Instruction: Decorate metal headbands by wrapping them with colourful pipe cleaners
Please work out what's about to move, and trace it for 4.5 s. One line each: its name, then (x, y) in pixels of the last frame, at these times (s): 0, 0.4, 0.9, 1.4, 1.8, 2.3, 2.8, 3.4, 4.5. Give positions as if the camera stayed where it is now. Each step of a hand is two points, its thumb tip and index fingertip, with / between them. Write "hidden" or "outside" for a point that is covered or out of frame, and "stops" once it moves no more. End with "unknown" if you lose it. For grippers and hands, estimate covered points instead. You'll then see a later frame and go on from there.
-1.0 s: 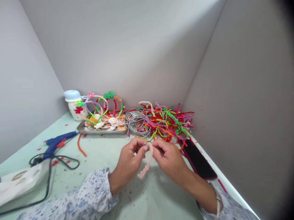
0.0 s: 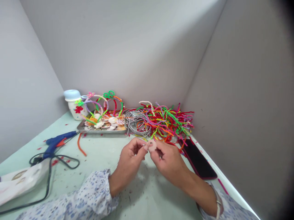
pink and mint wrapped headband: hidden hidden hidden (150, 138) (158, 134) (155, 139) (155, 138) (155, 136) (158, 131)
pale peach pipe cleaner: (153, 146) (152, 137) (151, 134) (147, 137) (145, 130) (148, 130) (150, 128) (147, 127) (145, 132)
left hand: (148, 146)/(147, 149) (147, 146)/(146, 151) (146, 145)/(145, 152) (147, 144)/(146, 151) (145, 147)/(144, 152) (146, 143)/(147, 143) (145, 148)/(150, 145) stops

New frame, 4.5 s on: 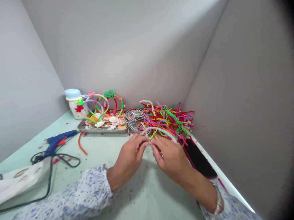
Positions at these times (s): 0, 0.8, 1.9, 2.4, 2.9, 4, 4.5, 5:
pink and mint wrapped headband: (158, 130) (154, 138) (151, 139) (155, 131) stops
pale peach pipe cleaner: (145, 131) (143, 135) (142, 135) (149, 130) (147, 133) (144, 133) (141, 133) (140, 138)
left hand: (148, 142)/(152, 143) (148, 144)/(149, 147) (147, 146)/(148, 148) (154, 148)/(155, 153) (149, 146)/(148, 143) (152, 144)/(151, 142) (150, 142)/(150, 142) (150, 144)/(148, 145)
right hand: (154, 147)/(151, 148) (154, 147)/(149, 146) (153, 148)/(150, 147) (157, 142)/(155, 141) (153, 147)/(151, 146) (156, 146)/(153, 145) (155, 146)/(152, 145) (154, 147)/(151, 146)

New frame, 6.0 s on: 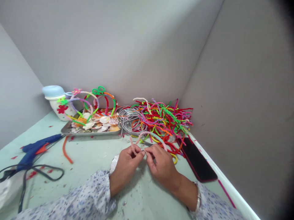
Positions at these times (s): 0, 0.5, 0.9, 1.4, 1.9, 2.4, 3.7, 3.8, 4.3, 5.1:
pink and mint wrapped headband: (153, 136) (155, 135) (155, 135) (155, 135) (155, 136) (156, 136) (154, 138) (154, 138) (153, 138) (152, 142)
pale peach pipe cleaner: (133, 145) (132, 146) (134, 149) (134, 149) (135, 150) (137, 148) (138, 144) (138, 144) (138, 143) (128, 138)
left hand: (144, 152)/(143, 157) (145, 152)/(142, 157) (146, 153)/(148, 154) (144, 151)/(145, 149) (143, 150)/(145, 150) (144, 151)/(146, 153) (143, 150)/(143, 155) (143, 150)/(143, 155) (142, 149)/(143, 154) (134, 141)/(135, 149)
right hand: (149, 154)/(145, 152) (148, 154)/(146, 155) (148, 153)/(146, 152) (149, 153)/(145, 151) (149, 154)/(145, 151) (149, 154)/(145, 152) (148, 155)/(148, 159) (148, 155)/(148, 159) (148, 155)/(146, 156) (140, 169)/(137, 167)

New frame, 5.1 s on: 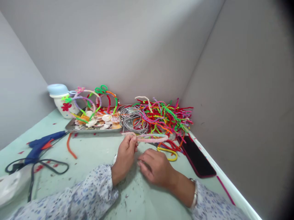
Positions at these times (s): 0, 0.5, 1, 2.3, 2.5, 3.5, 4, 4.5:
pink and mint wrapped headband: (153, 138) (161, 146) (160, 146) (158, 147) (156, 139) (154, 151) (154, 157) (154, 158)
pale peach pipe cleaner: (130, 134) (137, 139) (140, 145) (141, 153) (142, 149) stops
left hand: (136, 137)/(137, 145) (143, 145)/(144, 150) (142, 146)/(142, 154) (143, 156)/(141, 157) (145, 151)/(143, 152) (142, 143)/(139, 150) (143, 144)/(139, 152) (144, 146)/(141, 150)
right hand: (142, 164)/(139, 161) (148, 149)/(145, 149) (147, 152)/(143, 153) (148, 160)/(141, 159) (147, 158)/(145, 151) (148, 149)/(146, 149) stops

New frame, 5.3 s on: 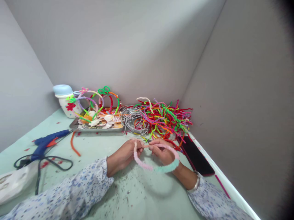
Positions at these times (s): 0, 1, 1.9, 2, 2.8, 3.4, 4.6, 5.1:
pink and mint wrapped headband: (157, 157) (159, 165) (163, 166) (163, 167) (162, 163) (165, 164) (153, 133) (156, 143)
pale peach pipe cleaner: (146, 146) (146, 145) (147, 147) (147, 148) (146, 146) (147, 149) (130, 129) (130, 135)
left hand: (145, 146)/(143, 148) (146, 144)/(146, 147) (147, 148)/(146, 151) (146, 149)/(145, 152) (147, 146)/(145, 149) (146, 150)/(146, 153) (134, 129)/(133, 133) (142, 139)/(144, 145)
right hand: (150, 145)/(150, 146) (151, 144)/(149, 144) (151, 145)/(151, 149) (151, 146)/(151, 150) (148, 146)/(149, 150) (150, 147)/(150, 152) (173, 134)/(170, 136) (151, 145)/(149, 143)

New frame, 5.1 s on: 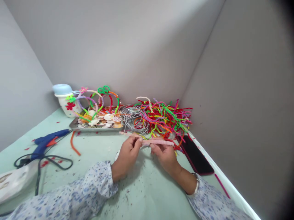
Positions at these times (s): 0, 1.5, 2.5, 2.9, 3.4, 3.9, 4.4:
pink and mint wrapped headband: (156, 143) (162, 141) (155, 128) (155, 127) (157, 129) (157, 132) (160, 138)
pale peach pipe cleaner: (130, 135) (143, 144) (135, 136) (135, 136) (139, 140) (139, 140) (134, 135)
left hand: (142, 138)/(144, 144) (145, 146)/(145, 151) (145, 140)/(144, 146) (144, 139)/(142, 145) (145, 143)/(144, 145) (143, 143)/(143, 144) (145, 142)/(145, 145)
right hand: (151, 145)/(149, 143) (150, 150)/(146, 150) (153, 142)/(150, 142) (152, 142)/(149, 142) (153, 143)/(150, 142) (152, 143)/(150, 142) (153, 140)/(151, 145)

